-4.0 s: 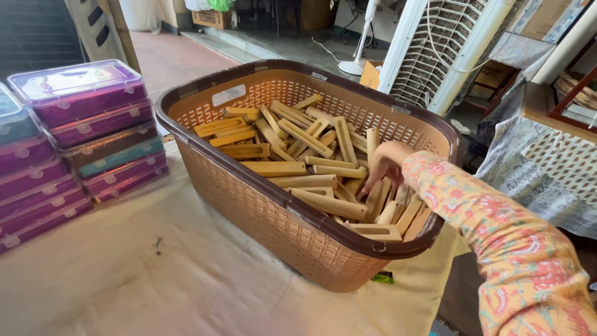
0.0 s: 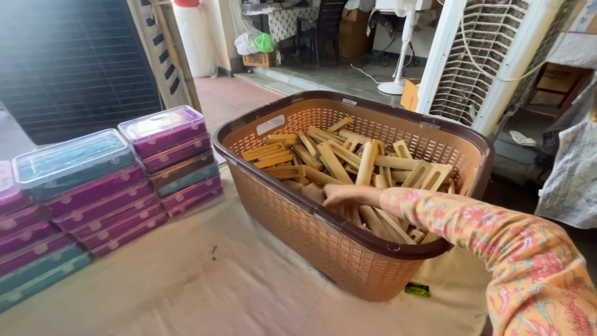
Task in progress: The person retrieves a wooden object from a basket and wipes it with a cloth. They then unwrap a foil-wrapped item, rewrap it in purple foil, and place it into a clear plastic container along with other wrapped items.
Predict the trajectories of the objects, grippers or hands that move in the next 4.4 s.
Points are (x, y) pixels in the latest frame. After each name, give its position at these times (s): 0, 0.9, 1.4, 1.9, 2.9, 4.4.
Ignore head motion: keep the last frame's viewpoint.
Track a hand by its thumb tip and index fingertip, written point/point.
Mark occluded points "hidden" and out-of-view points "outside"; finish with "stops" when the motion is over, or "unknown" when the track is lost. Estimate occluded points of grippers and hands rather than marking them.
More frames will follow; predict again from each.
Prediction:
slotted wooden block: hidden hidden (329, 112) outside outside outside
slotted wooden block: hidden hidden (295, 85) outside outside outside
right hand: (321, 207)/(334, 173) (319, 189)/(317, 181) (295, 122)/(299, 117) outside outside outside

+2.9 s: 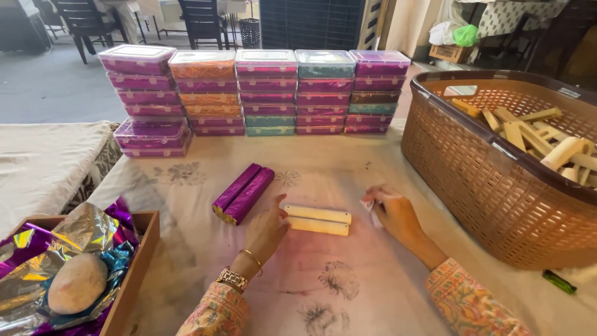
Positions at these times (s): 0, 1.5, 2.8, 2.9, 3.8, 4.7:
slotted wooden block: (318, 226) (338, 231) (343, 225) (342, 224) (341, 226) (336, 228)
small pinkish-white cloth: (373, 209) (363, 221) (329, 243) (329, 244) (332, 244) (356, 214)
left hand: (285, 222)/(285, 194) (320, 251)/(310, 220) stops
right hand: (375, 202)/(367, 196) (360, 229)/(344, 216) (348, 246)/(328, 232) (343, 245)/(327, 232) (345, 242)/(332, 229) (360, 225)/(350, 214)

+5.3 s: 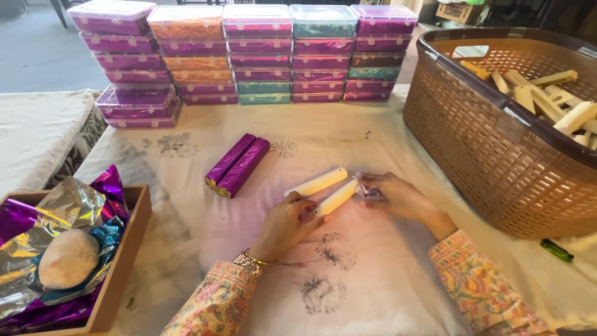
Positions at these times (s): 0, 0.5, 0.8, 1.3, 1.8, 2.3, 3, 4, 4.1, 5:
small pinkish-white cloth: (365, 188) (327, 209) (348, 196) (360, 187) (361, 192) (351, 198) (345, 191) (351, 191) (330, 213) (359, 186)
left hand: (322, 222)/(315, 207) (320, 219)/(316, 205) (326, 226)/(321, 212) (322, 222)/(309, 198) stops
right hand: (372, 196)/(364, 180) (342, 210)/(330, 191) (350, 209)/(340, 196) (361, 202)/(351, 187) (356, 204)/(349, 192) (344, 214)/(341, 199) (347, 203)/(339, 189) (348, 208)/(341, 193) (336, 215)/(329, 197) (354, 206)/(346, 192)

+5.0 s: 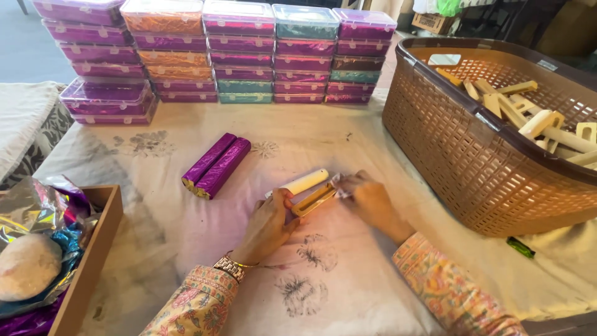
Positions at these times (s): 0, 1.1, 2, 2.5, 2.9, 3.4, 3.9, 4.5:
small pinkish-white cloth: (340, 187) (349, 184) (330, 196) (322, 188) (339, 184) (332, 189) (343, 182) (334, 187)
left hand: (300, 223)/(289, 198) (297, 222)/(291, 201) (297, 222)/(290, 201) (294, 211)/(291, 205) (297, 220)/(291, 208) stops
right hand: (335, 206)/(327, 192) (344, 194)/(337, 185) (333, 209)/(323, 196) (335, 199)/(321, 179) (340, 199)/(332, 180) (334, 203)/(321, 188) (341, 197)/(329, 183) (334, 201)/(323, 185)

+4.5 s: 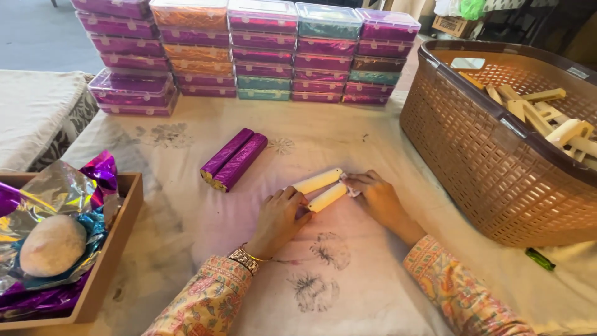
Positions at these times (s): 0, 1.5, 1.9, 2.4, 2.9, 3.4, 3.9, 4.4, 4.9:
slotted wooden block: (328, 197) (331, 196) (334, 200) (364, 170) stops
slotted wooden block: (314, 182) (317, 183) (317, 182) (317, 183) (338, 195) stops
small pinkish-white cloth: (350, 185) (361, 192) (362, 198) (384, 182) (316, 216) (317, 217) (324, 216) (321, 217) (321, 197)
left hand: (311, 216)/(304, 204) (290, 203)/(290, 189) (289, 201)/(287, 188) (291, 193)/(293, 187) (310, 222)/(305, 207) stops
right hand: (350, 199)/(339, 183) (351, 201)/(349, 185) (353, 210)/(359, 192) (377, 182)/(384, 174) (325, 215)/(324, 192) (324, 226)/(317, 207) (329, 215)/(326, 204) (331, 215)/(324, 203) (334, 204)/(326, 189)

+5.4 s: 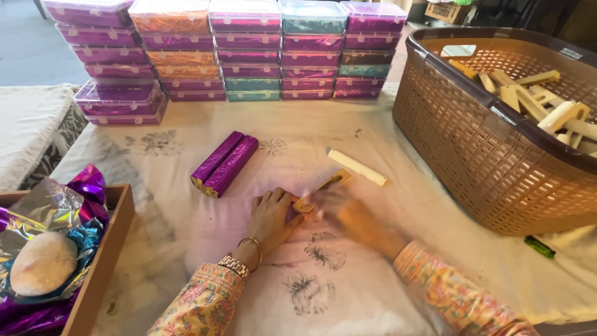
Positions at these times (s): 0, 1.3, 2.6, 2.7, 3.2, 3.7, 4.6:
small pinkish-white cloth: (312, 203) (325, 198) (342, 180) (340, 175) (336, 182) (338, 186) (313, 203)
right hand: (326, 206)/(314, 193) (331, 206)/(322, 194) (348, 190)/(338, 172) (348, 190)/(337, 172) (340, 202)/(327, 180) (336, 199)/(329, 190) (321, 212)/(308, 197)

